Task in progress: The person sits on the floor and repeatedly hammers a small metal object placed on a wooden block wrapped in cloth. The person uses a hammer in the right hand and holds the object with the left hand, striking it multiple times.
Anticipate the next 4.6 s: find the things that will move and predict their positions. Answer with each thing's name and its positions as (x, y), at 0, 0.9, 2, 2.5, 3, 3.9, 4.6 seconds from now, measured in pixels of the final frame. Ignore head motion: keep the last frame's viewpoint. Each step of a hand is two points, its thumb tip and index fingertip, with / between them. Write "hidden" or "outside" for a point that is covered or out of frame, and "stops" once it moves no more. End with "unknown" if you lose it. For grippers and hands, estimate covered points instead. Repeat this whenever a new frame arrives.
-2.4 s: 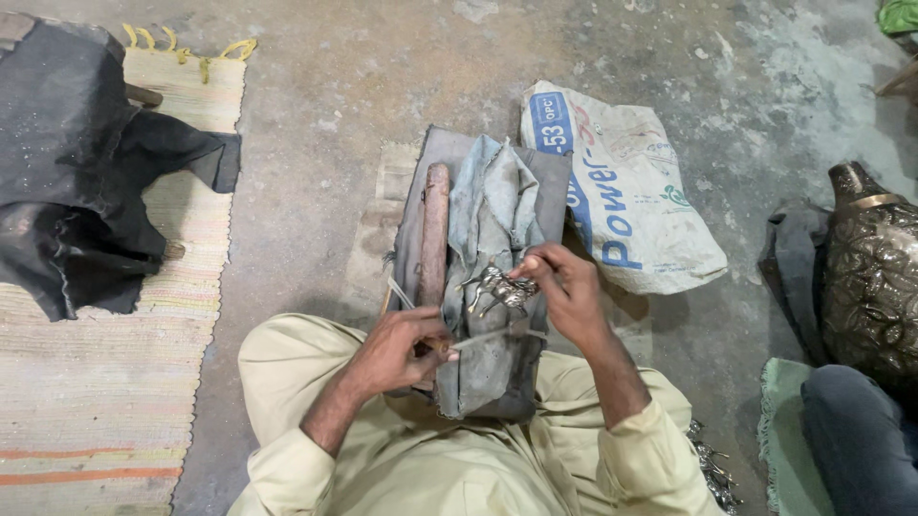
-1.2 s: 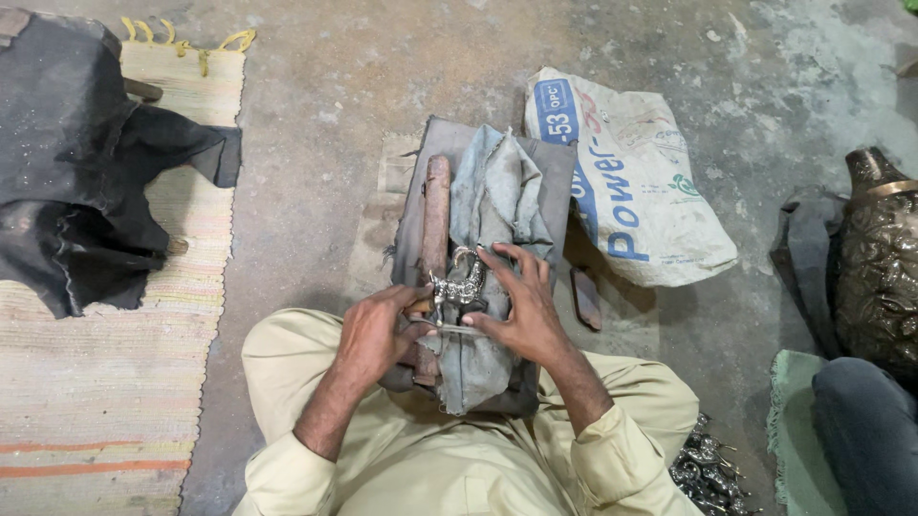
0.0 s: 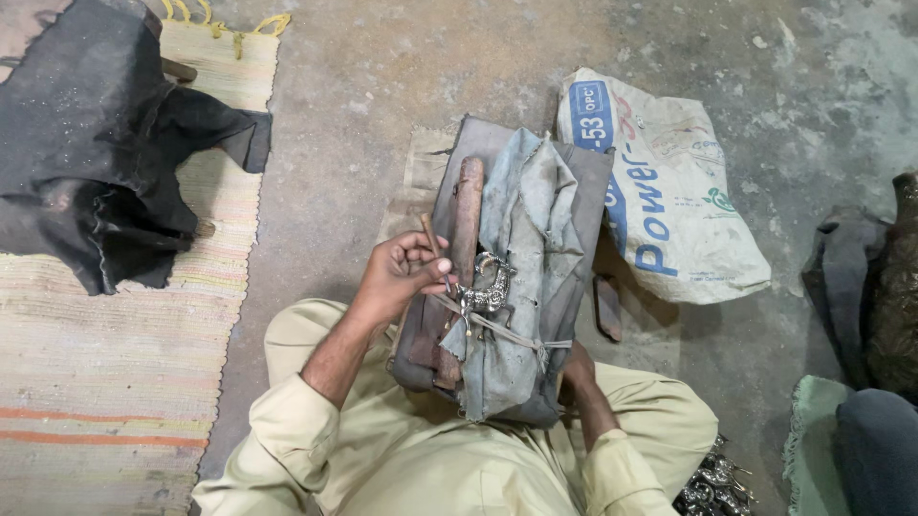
small brown chisel: (433, 244) (501, 268) (497, 280) (491, 278) (492, 286) (489, 287) (487, 293)
dark flat wooden mallet stick: hidden (600, 244) (613, 281) (617, 258) (617, 249) (627, 227) (607, 278)
left hand: (444, 264)/(448, 246) (492, 292)/(503, 259) (489, 302)/(499, 268) (484, 302)/(489, 270) (483, 302)/(490, 272) (485, 309)/(486, 280) (487, 313)/(484, 286)
right hand: (538, 335)/(543, 332) (611, 282)/(625, 251) (616, 293)/(618, 269) (613, 282)/(634, 261) (621, 279)/(637, 253) (617, 269)/(640, 247) (617, 296)/(604, 261)

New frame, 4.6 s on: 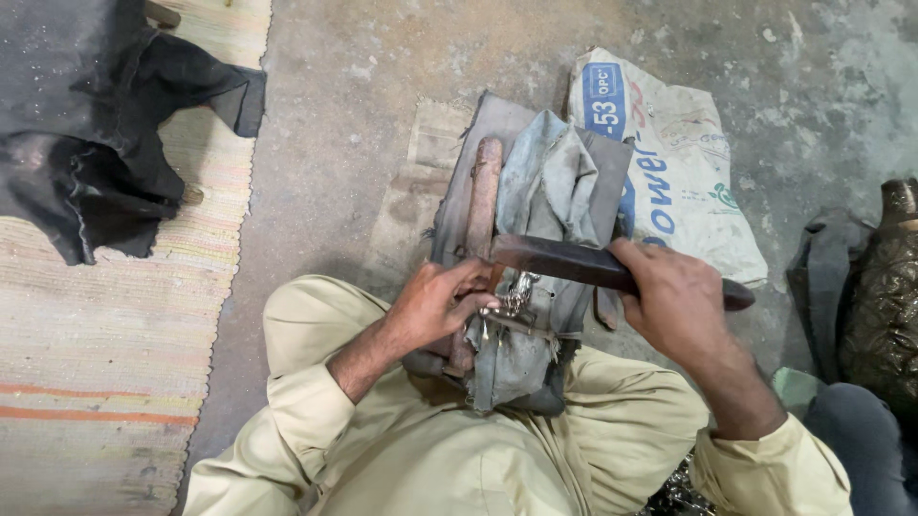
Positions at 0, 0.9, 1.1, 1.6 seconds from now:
small brown chisel: (493, 280) (508, 255) (509, 257) (498, 263)
dark flat wooden mallet stick: (617, 271) (570, 284) (626, 255) (601, 250)
left hand: (493, 301)/(490, 272) (499, 279)/(506, 252) (497, 281)/(509, 251) (490, 289)/(498, 257)
right hand: (625, 290)/(616, 254) (553, 305)/(556, 291) (591, 283)/(603, 265) (605, 292)/(614, 261)

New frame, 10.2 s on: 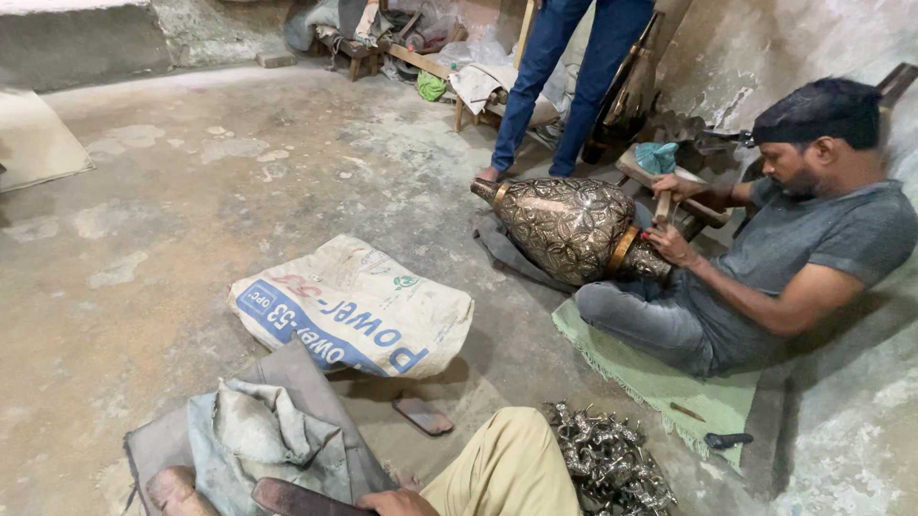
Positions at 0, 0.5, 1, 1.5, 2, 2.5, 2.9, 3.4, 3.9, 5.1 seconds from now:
dark flat wooden mallet stick: (316, 503) (316, 506) (325, 509) (349, 507) (408, 469) (385, 449) (393, 426) (356, 431) (340, 405) (352, 417)
right hand: (344, 510)/(334, 500) outside/(336, 504) outside/(338, 508) outside (407, 498)/(397, 490) (411, 481)/(399, 458) (400, 435)/(378, 412) (366, 441)/(344, 424) (349, 416)/(318, 413) (352, 432)/(318, 432)

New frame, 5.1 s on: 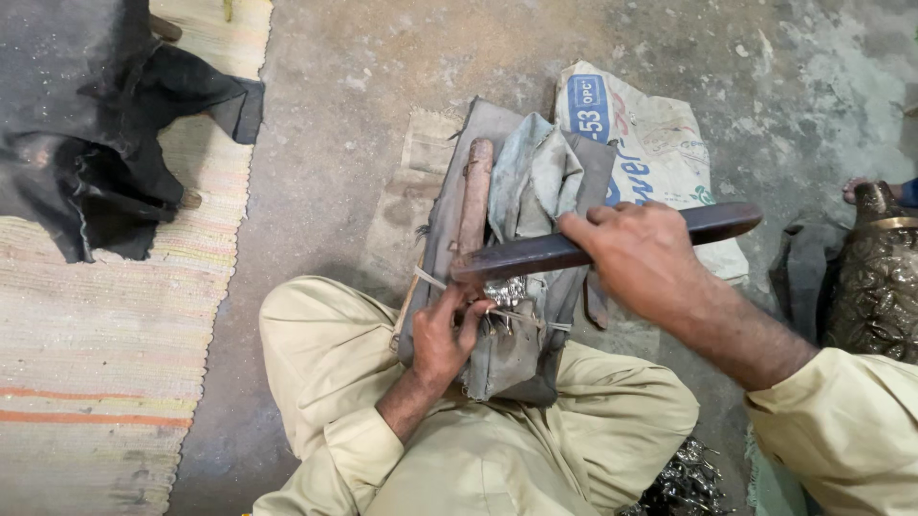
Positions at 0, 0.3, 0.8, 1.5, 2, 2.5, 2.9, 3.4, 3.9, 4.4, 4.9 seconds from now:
small brown chisel: (470, 291) (470, 288) (467, 281) (469, 279) (472, 286) (499, 271) (498, 276) (498, 274) (496, 283) stops
dark flat wooden mallet stick: (605, 242) (602, 244) (597, 241) (596, 229) (585, 229) (589, 255) (621, 226) (622, 221) (618, 227) (626, 234) (644, 254)
left hand: (484, 299)/(471, 287) (483, 302)/(471, 285) (485, 290)/(466, 283) (480, 295)/(471, 275) (481, 299)/(472, 279) (509, 291)/(502, 275) (506, 291)/(500, 277) (498, 292)/(497, 274) stops
right hand: (592, 251)/(575, 224) (595, 258)/(576, 228) (597, 261)/(582, 227) (598, 244)/(583, 214) (597, 255)/(583, 224) (591, 280)/(596, 247) (610, 247)/(600, 218) (620, 246)/(610, 215) (611, 252)/(610, 220) (622, 261)/(620, 229) (624, 266)/(623, 235)

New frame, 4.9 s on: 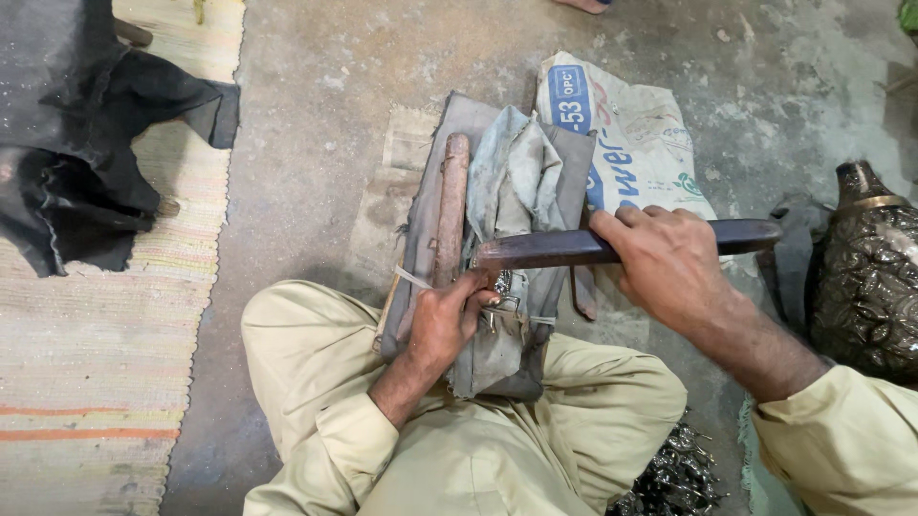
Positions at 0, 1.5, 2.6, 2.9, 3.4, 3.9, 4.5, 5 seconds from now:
small brown chisel: (488, 278) (479, 280) (476, 272) (478, 275) (471, 267) (477, 272) (487, 275) (485, 275)
dark flat wooden mallet stick: (625, 242) (609, 244) (604, 231) (615, 242) (578, 244) (611, 226) (613, 234) (615, 236)
right hand: (607, 255)/(604, 224) (602, 255)/(596, 230) (601, 253)/(597, 223) (596, 249)/(598, 220) (579, 270)/(584, 241) (597, 242)/(588, 209) (604, 253)/(603, 221) (610, 255)/(612, 225)

